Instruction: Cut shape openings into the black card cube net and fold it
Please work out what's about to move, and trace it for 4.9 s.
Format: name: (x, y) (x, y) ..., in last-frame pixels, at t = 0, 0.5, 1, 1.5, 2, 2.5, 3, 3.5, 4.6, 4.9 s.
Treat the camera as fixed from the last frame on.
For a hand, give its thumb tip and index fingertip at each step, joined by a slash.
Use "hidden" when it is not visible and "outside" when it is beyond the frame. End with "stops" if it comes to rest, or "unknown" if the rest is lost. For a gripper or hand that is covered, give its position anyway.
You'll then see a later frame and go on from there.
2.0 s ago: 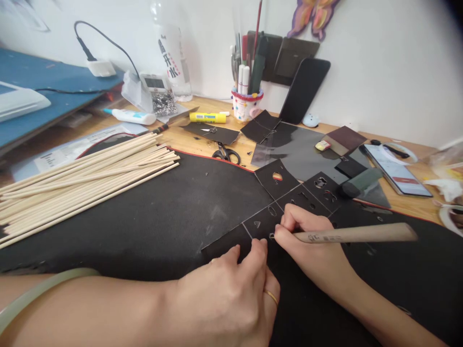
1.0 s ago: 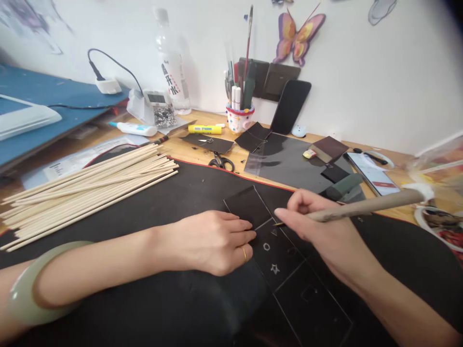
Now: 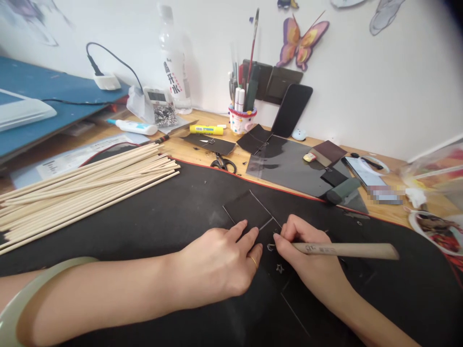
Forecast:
black card cube net: (297, 295) (294, 293) (293, 291) (293, 291) (294, 291) (317, 301) (291, 289) (273, 284) stops
craft knife with beige handle: (336, 250) (340, 253) (340, 253) (339, 250) (338, 247) (343, 249) (352, 278) (350, 219) (338, 225) (340, 231)
left hand: (251, 256)/(260, 245) (251, 257)/(259, 246) (251, 258)/(260, 246) (251, 258)/(259, 246) (251, 258)/(260, 246) outside (241, 295)/(256, 291) (269, 251)/(276, 248) (266, 251)/(267, 249) (267, 251)/(267, 249)
right hand: (278, 236)/(296, 248) (278, 237)/(297, 248) (279, 241)/(297, 250) (277, 237)/(295, 249) (278, 237)/(299, 248) (308, 225)/(300, 215) (328, 249)/(322, 243) (295, 216)/(302, 223) (289, 221)/(304, 229) (289, 223)/(305, 229)

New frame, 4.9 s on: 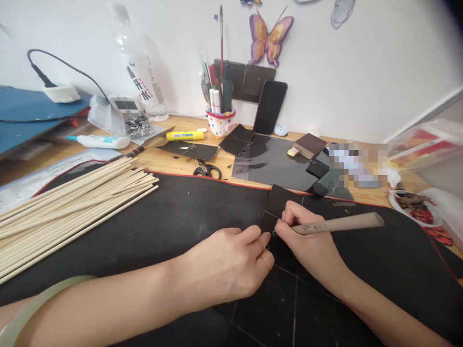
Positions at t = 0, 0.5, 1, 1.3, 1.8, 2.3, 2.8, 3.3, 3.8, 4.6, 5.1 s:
black card cube net: (272, 293) (275, 293) (273, 293) (273, 294) (274, 294) (273, 294) (271, 272) (276, 279) (234, 241) (224, 244) (223, 245)
craft knife with beige handle: (329, 226) (334, 227) (334, 223) (332, 223) (334, 225) (331, 222) (344, 207) (336, 207) (377, 237) (335, 238) (345, 233)
left hand: (261, 259)/(260, 256) (260, 260)/(258, 256) (259, 261)/(260, 256) (260, 261)/(259, 256) (260, 260)/(260, 255) (259, 260)/(260, 255) outside outside (275, 309)/(270, 264) (262, 289)/(272, 260) (262, 290)/(273, 262)
right hand: (280, 223)/(296, 229) (282, 225)/(299, 231) (280, 222)/(297, 231) (279, 221)/(296, 229) (282, 226)/(299, 233) (283, 226)/(299, 233) (304, 187)/(306, 187) (308, 197)/(310, 190) (337, 215)/(329, 204) (277, 230)/(296, 241) (281, 222)/(302, 234)

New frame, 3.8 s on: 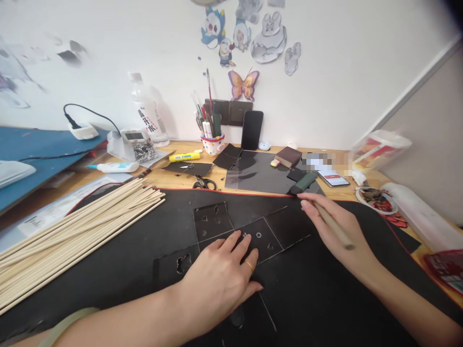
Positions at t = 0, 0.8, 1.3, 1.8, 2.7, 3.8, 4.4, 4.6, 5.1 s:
black card cube net: (228, 236) (220, 241) stops
craft knife with beige handle: (329, 220) (300, 224) (304, 218) (299, 215) (301, 226) stops
left hand: (261, 283)/(257, 251) (252, 271)/(259, 249) stops
right hand: (302, 207)/(298, 200) (261, 224)/(275, 230) (262, 217)/(278, 224) (260, 219)/(271, 225) (260, 226)/(274, 231) stops

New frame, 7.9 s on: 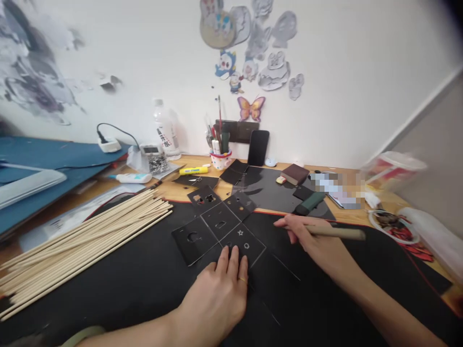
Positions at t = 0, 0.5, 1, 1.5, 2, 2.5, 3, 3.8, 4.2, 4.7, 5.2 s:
craft knife with beige handle: (323, 230) (269, 223) (278, 224) (274, 240) (276, 235) (283, 232) (282, 232) (280, 235) (282, 235) (283, 234) (283, 226)
left hand: (237, 278)/(247, 259) (243, 289)/(245, 271) (246, 284)/(245, 275) unknown
right hand: (282, 218)/(276, 227) (241, 230)/(253, 232) (242, 233)/(251, 237) (249, 242)/(257, 241) (249, 238)/(257, 238) (250, 236)/(260, 239) (248, 238)/(260, 241) (248, 240)/(259, 242) (250, 241)/(260, 241) (251, 242)/(261, 240) (250, 230)/(262, 234)

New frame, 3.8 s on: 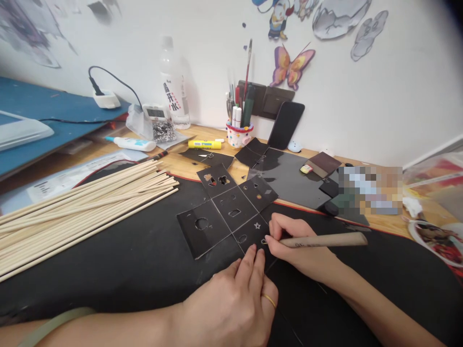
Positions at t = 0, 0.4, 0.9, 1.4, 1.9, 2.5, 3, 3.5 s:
black card cube net: (239, 214) (240, 213) (240, 213) (240, 213) (243, 215) (284, 198) (263, 208) (264, 207)
craft knife with beige handle: (316, 241) (318, 241) (320, 241) (322, 231) (323, 250) (352, 300) (351, 325) (363, 338)
left hand: (268, 302)/(268, 275) (268, 299)/(267, 275) (268, 299)/(266, 274) (268, 299)/(267, 274) (263, 299)/(269, 278) (288, 253)/(281, 243) (290, 271)/(289, 235) (289, 276)/(294, 243)
right hand: (268, 238)/(284, 243) (271, 239)/(285, 242) (272, 240)/(288, 242) (273, 227)/(289, 234) (290, 228)/(285, 224) (312, 231)/(316, 228) (298, 249)/(303, 244) (297, 251)/(302, 246)

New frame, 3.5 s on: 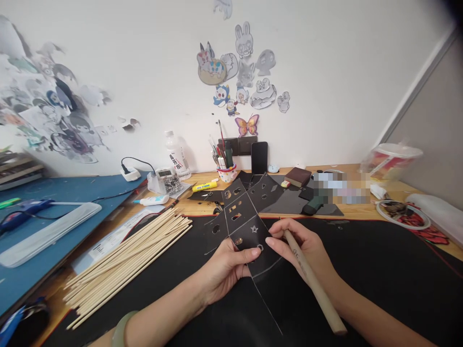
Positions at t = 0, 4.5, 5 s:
craft knife with beige handle: (310, 276) (290, 241) (291, 243)

